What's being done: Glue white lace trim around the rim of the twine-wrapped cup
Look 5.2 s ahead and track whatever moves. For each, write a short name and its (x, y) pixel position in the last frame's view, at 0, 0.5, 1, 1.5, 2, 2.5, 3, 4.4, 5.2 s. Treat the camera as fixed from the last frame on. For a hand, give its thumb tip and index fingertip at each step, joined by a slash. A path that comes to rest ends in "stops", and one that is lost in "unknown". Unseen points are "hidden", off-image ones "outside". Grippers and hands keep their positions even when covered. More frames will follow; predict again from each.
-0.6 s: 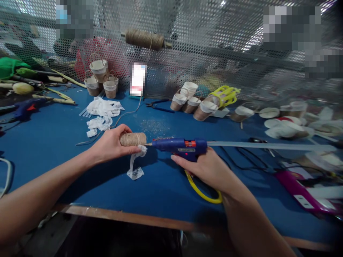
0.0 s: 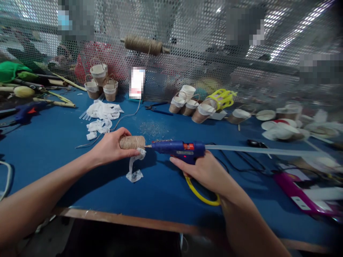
blue hot glue gun: (182, 149) (180, 150) (181, 147) (181, 146) (179, 144) (180, 145) (181, 143) (182, 144) (186, 142)
right hand: (171, 159)/(181, 165) (168, 158)/(181, 167) (169, 156)/(180, 166) (168, 155)/(167, 163) (167, 154)/(167, 163) (168, 155)/(169, 164) (168, 152)/(170, 162) (169, 153)/(170, 162) (172, 151)/(172, 161)

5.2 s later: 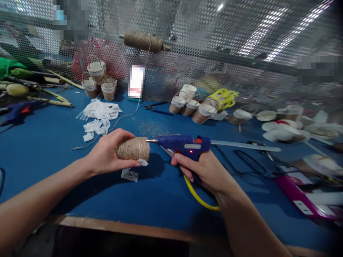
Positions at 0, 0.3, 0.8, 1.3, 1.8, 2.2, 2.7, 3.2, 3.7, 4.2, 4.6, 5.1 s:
twine-wrapped cup: (133, 148) (132, 145) (131, 145) (134, 150) (135, 152) (134, 149) (135, 152) (135, 152) (134, 149) (137, 156) (131, 143) (131, 141)
white lace strip: (130, 172) (129, 169) (130, 168) (130, 173) (131, 174) (130, 173) (131, 175) (131, 175) (132, 173) (134, 178) (135, 166) (136, 162)
blue hot glue gun: (187, 145) (184, 150) (183, 150) (187, 147) (189, 145) (192, 148) (188, 148) (189, 146) (189, 149) (188, 144) (184, 131) (178, 133)
left hand: (138, 160)/(133, 140) (137, 158)/(132, 137) (138, 157)/(131, 138) (138, 162)/(135, 141) (138, 164)/(138, 141) (137, 162)/(137, 139) (138, 164)/(138, 142) (140, 164)/(137, 141) (141, 161)/(134, 141) (141, 170)/(139, 144) (138, 155)/(130, 135) (140, 149)/(132, 139)
right hand: (172, 155)/(173, 165) (171, 160)/(175, 169) (170, 162)/(173, 171) (172, 158)/(174, 168) (175, 155)/(177, 166) (177, 158)/(186, 169) (174, 158)/(176, 166) (175, 157)/(177, 168) (174, 160)/(177, 169) (175, 153)/(174, 162) (178, 136)/(181, 143) (178, 136)/(179, 138)

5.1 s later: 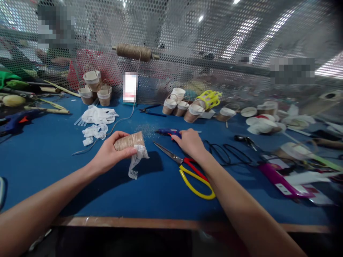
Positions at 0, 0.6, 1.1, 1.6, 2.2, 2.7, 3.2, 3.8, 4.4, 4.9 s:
twine-wrapped cup: (129, 141) (131, 142) (144, 137) (144, 136) (137, 163) (138, 170) (139, 172) (137, 176) (137, 178) (136, 180)
white lace strip: (136, 160) (137, 159) (147, 150) (146, 146) (137, 148) (137, 151) (135, 154) (137, 155) (138, 158) (139, 162)
left hand: (138, 148)/(131, 140) (141, 149)/(132, 140) (146, 157)/(141, 145) (134, 145)/(132, 142) (129, 145)/(130, 134) (126, 137)/(125, 136) (132, 146)/(133, 136) (132, 145)/(132, 137) (133, 147)/(133, 140) (138, 152)/(136, 144)
right hand: (172, 135)/(174, 137) (147, 157)/(144, 155) (156, 146)/(153, 144) (157, 144)/(155, 143) (150, 162)/(149, 163) (148, 165)/(148, 168) (150, 167)/(150, 168) (151, 170)/(150, 169) (151, 171)/(151, 171) (150, 174)/(150, 174)

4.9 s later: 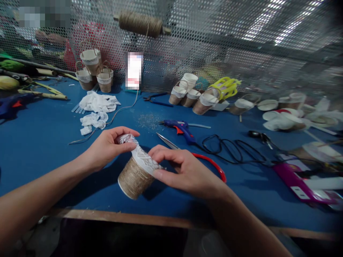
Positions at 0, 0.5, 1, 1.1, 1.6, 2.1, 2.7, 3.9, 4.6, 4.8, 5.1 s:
twine-wrapped cup: (136, 177) (134, 178) (140, 159) (140, 158) (141, 148) (146, 154) (143, 145) (142, 149) (136, 163) (136, 163) (142, 144)
white lace strip: (140, 156) (142, 158) (148, 144) (147, 144) (152, 144) (157, 151) (152, 139) (152, 137) (142, 151) (139, 147) (151, 154)
left hand: (139, 145)/(138, 136) (140, 147)/(139, 139) (134, 134)/(132, 148) (141, 145)/(138, 154) (146, 162)/(141, 139) (145, 166)/(146, 141) (144, 140)/(146, 146) (138, 132)/(149, 152) (137, 135)/(138, 131) (132, 132)/(131, 125) (146, 184)/(153, 176)
right hand: (153, 172)/(153, 171) (153, 172)/(154, 171) (156, 156)/(154, 155) (155, 155)/(154, 154) (151, 156)/(150, 151) (151, 150)/(149, 149) (164, 138)/(155, 143) (158, 143)/(157, 141) (150, 164)/(152, 166) (149, 163)/(152, 165) (153, 154)/(153, 155)

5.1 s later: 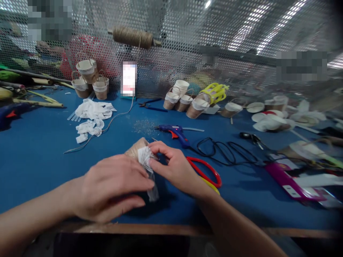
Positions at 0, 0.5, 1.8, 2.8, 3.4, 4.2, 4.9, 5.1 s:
twine-wrapped cup: (137, 150) (134, 155) (133, 155) (128, 146) (125, 143) (133, 149) (132, 139) (133, 136)
white lace strip: (147, 160) (146, 159) (140, 165) (141, 148) (143, 148) (143, 166) (138, 156) (137, 156)
left hand: (141, 191)/(147, 182) (139, 157)/(140, 141) (132, 148)/(129, 151) (130, 137)/(132, 139) (124, 131)/(129, 137) (141, 157)/(135, 143) (135, 140)/(130, 132) (137, 139)/(131, 131)
right hand: (148, 159)/(148, 160) (150, 162)/(150, 162) (145, 164)/(147, 166) (143, 157)/(149, 163) (147, 156)/(154, 161) (144, 157)/(146, 160) (177, 137)/(181, 136) (177, 135)/(179, 131)

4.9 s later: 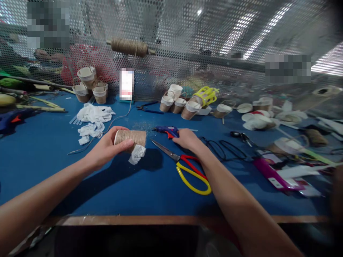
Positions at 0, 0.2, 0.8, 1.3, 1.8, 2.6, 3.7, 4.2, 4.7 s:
blue hot glue gun: (170, 131) (170, 127) (177, 139) (178, 145) (179, 143) (177, 145) (181, 139) (178, 141) (180, 136)
left hand: (135, 140)/(130, 133) (136, 138)/(130, 132) (131, 137)/(124, 134) stops
right hand: (173, 137)/(176, 136) (173, 135)/(174, 131) (170, 153)/(167, 153) (166, 154)/(171, 161) (166, 153)/(176, 162) (165, 154)/(169, 160) (167, 150)/(173, 159) (166, 150)/(171, 158) (169, 146)/(172, 155)

